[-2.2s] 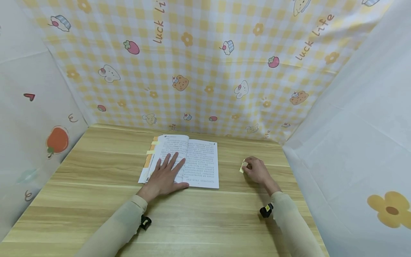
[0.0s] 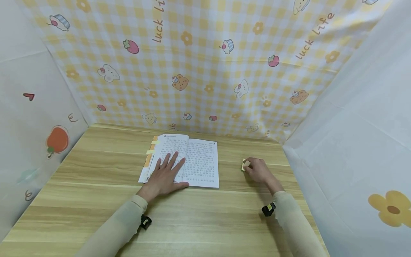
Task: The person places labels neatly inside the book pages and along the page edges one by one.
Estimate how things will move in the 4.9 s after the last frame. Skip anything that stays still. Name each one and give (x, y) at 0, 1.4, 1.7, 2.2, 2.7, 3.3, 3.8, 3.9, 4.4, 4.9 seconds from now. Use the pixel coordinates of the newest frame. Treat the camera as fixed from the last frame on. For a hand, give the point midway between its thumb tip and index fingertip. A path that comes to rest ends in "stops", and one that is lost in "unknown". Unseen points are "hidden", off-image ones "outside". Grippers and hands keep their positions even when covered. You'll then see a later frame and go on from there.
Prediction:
yellow sticky label: (246, 164) (246, 166) (247, 167) (246, 167) (243, 168) (240, 167) (237, 167) (236, 167) (234, 166) (233, 163)
right hand: (241, 166) (242, 169) (242, 170) (241, 169) (243, 172) (235, 169) (231, 169) (230, 169) (227, 169) (226, 165)

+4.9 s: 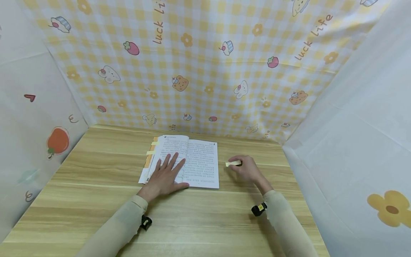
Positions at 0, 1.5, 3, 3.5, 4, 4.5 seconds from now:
yellow sticky label: (233, 163) (222, 157) (218, 156) stops
right hand: (226, 166) (217, 159) (212, 157) stops

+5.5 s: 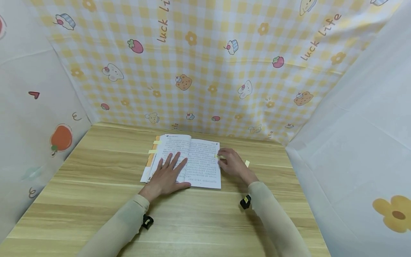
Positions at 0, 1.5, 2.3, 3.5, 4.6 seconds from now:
right hand: (216, 159) (212, 161) (210, 161) (212, 163) (219, 167)

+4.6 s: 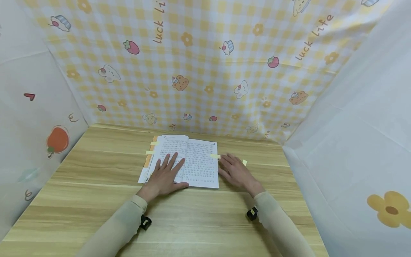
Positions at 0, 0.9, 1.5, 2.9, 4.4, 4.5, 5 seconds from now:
right hand: (217, 166) (214, 180) (211, 184) (213, 183) (213, 178) (212, 178) (210, 177)

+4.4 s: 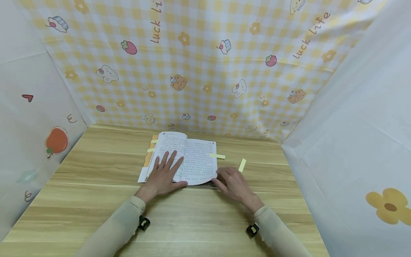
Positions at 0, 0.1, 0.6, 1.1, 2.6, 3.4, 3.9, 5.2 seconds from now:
right hand: (212, 178) (211, 177) (209, 176) (203, 176) (182, 176) (177, 180) (178, 181) (197, 177)

